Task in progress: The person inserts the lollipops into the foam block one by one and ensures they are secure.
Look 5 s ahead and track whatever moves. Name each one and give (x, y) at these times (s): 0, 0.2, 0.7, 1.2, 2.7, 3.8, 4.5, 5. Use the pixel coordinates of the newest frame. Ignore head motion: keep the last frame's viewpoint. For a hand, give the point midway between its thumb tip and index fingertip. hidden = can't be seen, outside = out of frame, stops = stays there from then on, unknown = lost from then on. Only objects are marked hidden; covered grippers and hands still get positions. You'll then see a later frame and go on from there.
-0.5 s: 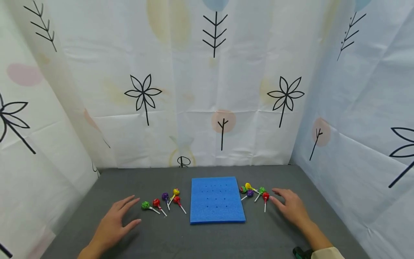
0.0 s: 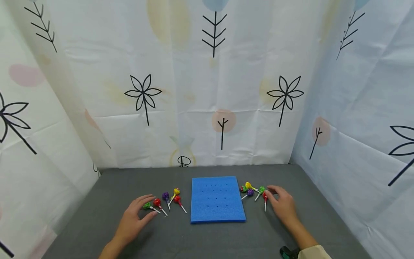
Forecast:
purple lollipop: (249, 194) (249, 194) (249, 194) (249, 194) (248, 194) (245, 179) (238, 173) (231, 173)
left hand: (154, 206) (162, 204) (180, 204) (190, 204) (194, 214) stops
right hand: (267, 191) (263, 190) (255, 189) (251, 189) (248, 193) (244, 178) (237, 170) (230, 170)

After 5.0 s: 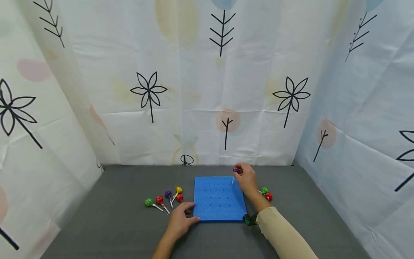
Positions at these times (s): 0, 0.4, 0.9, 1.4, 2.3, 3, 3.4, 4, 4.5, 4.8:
right hand: (234, 170) (231, 171) (230, 173) (229, 175) (229, 177) (238, 180) (240, 184) (242, 187) stops

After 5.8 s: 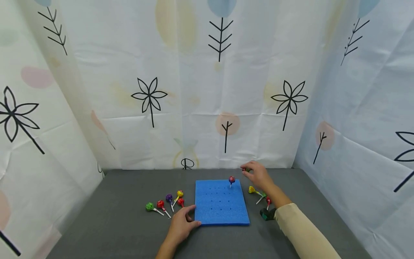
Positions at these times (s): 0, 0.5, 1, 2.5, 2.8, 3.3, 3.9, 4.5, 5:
green and red lollipop: (245, 170) (240, 161) (233, 159) (220, 178) stops
right hand: (241, 172) (236, 162) (229, 160) (218, 176) (217, 177) (217, 180) (218, 178) (222, 176) (235, 176)

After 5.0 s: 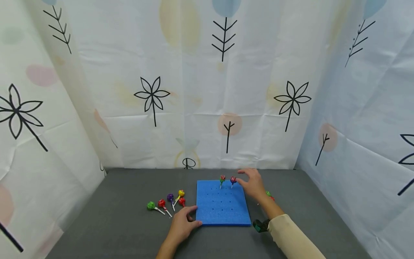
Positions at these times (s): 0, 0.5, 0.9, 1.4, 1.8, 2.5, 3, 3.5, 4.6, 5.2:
yellow lollipop: (254, 190) (254, 190) (254, 190) (253, 190) (253, 189) (251, 183) (250, 177) (247, 171) (238, 161) (231, 162)
right hand: (236, 177) (246, 183) (249, 188) (249, 189) (250, 189) (249, 183) (247, 177) (244, 171) (234, 160) (228, 160)

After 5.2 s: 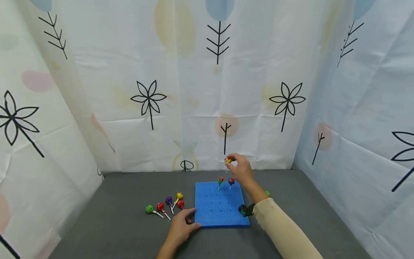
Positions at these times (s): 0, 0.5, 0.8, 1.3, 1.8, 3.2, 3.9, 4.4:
yellow lollipop: (228, 163) (221, 167) (217, 170) (213, 175) (211, 179) (209, 181) stops
right hand: (225, 161) (219, 166) (216, 169) (211, 175) (210, 178) (208, 180) (221, 173) (233, 178)

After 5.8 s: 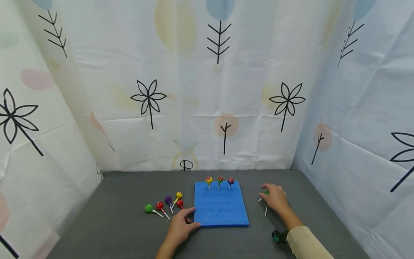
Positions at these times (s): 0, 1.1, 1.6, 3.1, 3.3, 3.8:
green lollipop: (266, 194) (265, 195) (264, 195) (249, 186) (244, 185) (235, 186)
right hand: (261, 192) (264, 194) (264, 196) (248, 184) (244, 183) (235, 184)

